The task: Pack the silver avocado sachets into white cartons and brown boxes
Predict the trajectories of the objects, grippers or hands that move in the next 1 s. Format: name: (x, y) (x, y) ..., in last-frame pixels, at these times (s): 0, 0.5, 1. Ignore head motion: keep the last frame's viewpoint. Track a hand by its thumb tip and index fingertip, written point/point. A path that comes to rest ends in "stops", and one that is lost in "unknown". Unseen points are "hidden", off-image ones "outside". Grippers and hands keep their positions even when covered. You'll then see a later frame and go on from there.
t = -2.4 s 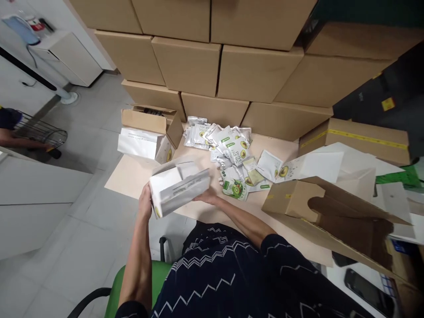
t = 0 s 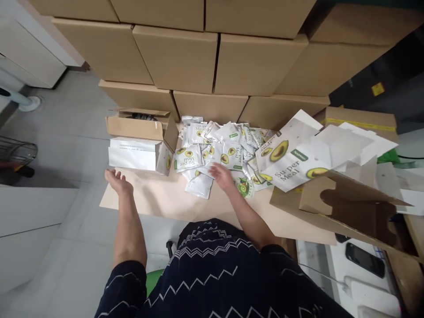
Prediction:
white avocado-print carton: (139, 156) (159, 163) (212, 122)
right hand: (216, 167)/(215, 164) (169, 179)/(172, 176) unknown

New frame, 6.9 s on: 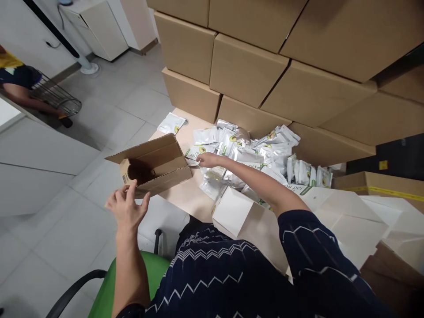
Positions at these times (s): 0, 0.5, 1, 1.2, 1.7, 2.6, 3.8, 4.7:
open brown cardboard box: (152, 168) (137, 171) (143, 182) (142, 179) (169, 174) (171, 172) (177, 174) (162, 174)
silver avocado sachet: (172, 123) (172, 123) (173, 129) (180, 135) (206, 122) (177, 182) (183, 205) (172, 202)
left hand: (144, 194)/(134, 186) (150, 207)/(151, 191) (154, 211)/(157, 194) (155, 204)/(159, 196) (195, 197)/(190, 194) (178, 207)/(176, 204) (183, 208)/(179, 199) (167, 209)/(172, 208)
right hand: (201, 165)/(196, 162) (175, 142)/(175, 132) (176, 139)/(174, 136) (184, 139)/(182, 138) (220, 120)/(215, 122) (193, 185)/(191, 181) unknown

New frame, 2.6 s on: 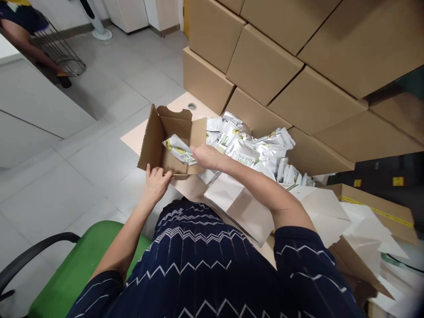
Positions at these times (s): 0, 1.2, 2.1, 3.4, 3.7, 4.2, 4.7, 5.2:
open brown cardboard box: (174, 143) (179, 147) (165, 144) (172, 145) (167, 145) (173, 145) stops
silver avocado sachet: (180, 150) (179, 175) (169, 170) (176, 170) stops
silver avocado sachet: hidden hidden hidden hidden (204, 122) (204, 122) (210, 126) (213, 116)
left hand: (174, 177)/(172, 175) (179, 179)/(176, 170) (164, 176)/(167, 178) (170, 176)/(175, 177) (169, 175)/(174, 176) stops

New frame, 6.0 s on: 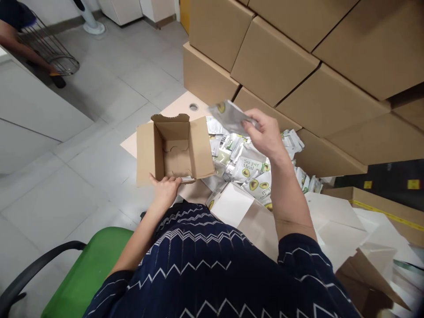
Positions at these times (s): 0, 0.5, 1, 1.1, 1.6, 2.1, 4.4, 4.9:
silver avocado sachet: (229, 117) (174, 167) (180, 173) (183, 176) (187, 171) (186, 172) hidden hidden
silver avocado sachet: hidden hidden hidden hidden (222, 158) hidden (187, 170) (188, 169)
left hand: (178, 183)/(180, 184) (179, 184)/(181, 184) (178, 182)/(176, 173) (177, 181)/(175, 167) (179, 181)/(181, 176) (178, 181)/(182, 176) stops
right hand: (240, 123)/(232, 121) (179, 160)/(172, 162) (178, 177)/(179, 177) (178, 180)/(177, 180) (209, 125)/(209, 126) unknown

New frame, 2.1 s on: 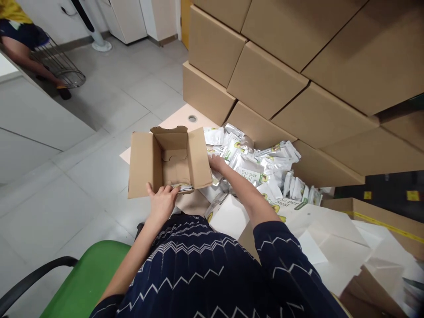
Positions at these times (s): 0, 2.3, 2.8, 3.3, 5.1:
silver avocado sachet: hidden (207, 195) (207, 195) (220, 162) (185, 180)

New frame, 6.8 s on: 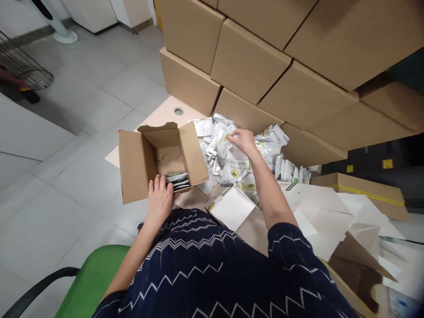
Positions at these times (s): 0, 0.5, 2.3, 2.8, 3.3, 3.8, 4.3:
silver avocado sachet: (225, 145) (228, 116) (172, 170) stops
silver avocado sachet: hidden hidden hidden hidden hidden (224, 153) (234, 149)
left hand: (175, 192)/(171, 188) (174, 192)/(171, 187) (178, 189)/(167, 173) stops
right hand: (231, 137)/(230, 137) (241, 119)/(240, 115) (201, 143)/(203, 148) unknown

